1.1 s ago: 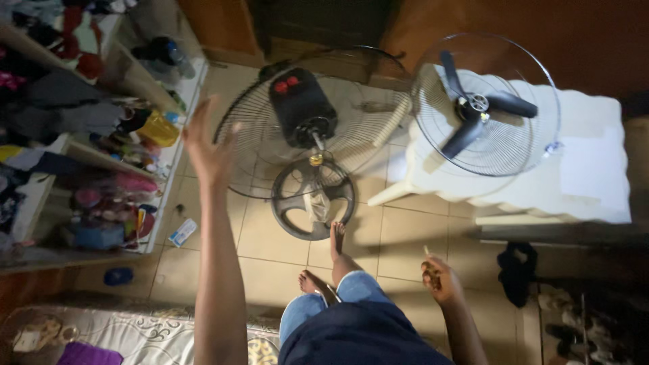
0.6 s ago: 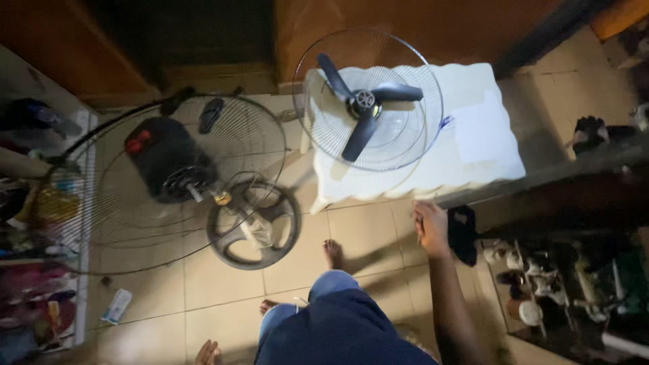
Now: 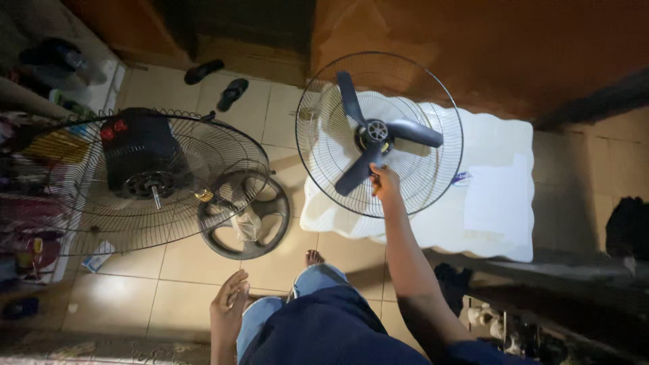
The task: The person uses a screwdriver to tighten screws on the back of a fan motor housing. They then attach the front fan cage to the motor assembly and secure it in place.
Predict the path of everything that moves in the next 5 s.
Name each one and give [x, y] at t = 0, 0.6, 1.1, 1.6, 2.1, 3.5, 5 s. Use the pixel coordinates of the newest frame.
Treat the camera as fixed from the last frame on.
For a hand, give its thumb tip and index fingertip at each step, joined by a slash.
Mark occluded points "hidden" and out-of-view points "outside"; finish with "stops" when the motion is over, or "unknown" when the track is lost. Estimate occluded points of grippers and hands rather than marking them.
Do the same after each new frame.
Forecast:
black three-blade fan propeller: [376, 132] [422, 112] [413, 123] stops
black wire rear fan grille: [142, 182] [142, 182] [142, 182] [142, 182] [142, 182] [142, 182] [160, 171]
black plastic locking ring nut: hidden [380, 135] [381, 137] [383, 145] [272, 218] [171, 191] [187, 182]
small yellow-handled screwdriver: [375, 181] [432, 163] [394, 178] [347, 198] [288, 222] hidden [203, 188]
left hand: [245, 286]/[242, 272] [287, 260]/[283, 245] [274, 261]/[268, 249] [265, 267]/[258, 254] [247, 253]/[247, 242] [173, 201]/[167, 185] [65, 191]/[55, 190]
right hand: [371, 161]/[373, 163] [422, 148]/[430, 152] [381, 142]/[393, 130] [376, 142]/[381, 138] [281, 224]/[274, 205] [184, 203]/[175, 184] [179, 188]/[204, 177]

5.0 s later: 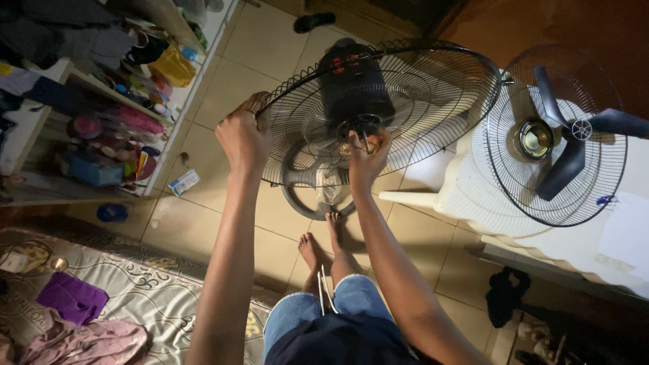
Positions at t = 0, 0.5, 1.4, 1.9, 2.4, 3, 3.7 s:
left hand: [267, 112]/[258, 108] [270, 108]/[256, 121] [286, 80]/[281, 61] [274, 86]/[261, 99] [272, 85]/[260, 99] [271, 87]/[261, 94] [268, 88]/[263, 82]
right hand: [353, 136]/[374, 130] [348, 138]/[377, 127] [350, 128]/[376, 118] [346, 127]/[378, 111] [344, 132]/[388, 116] [343, 131]/[381, 111] [349, 123]/[371, 123]

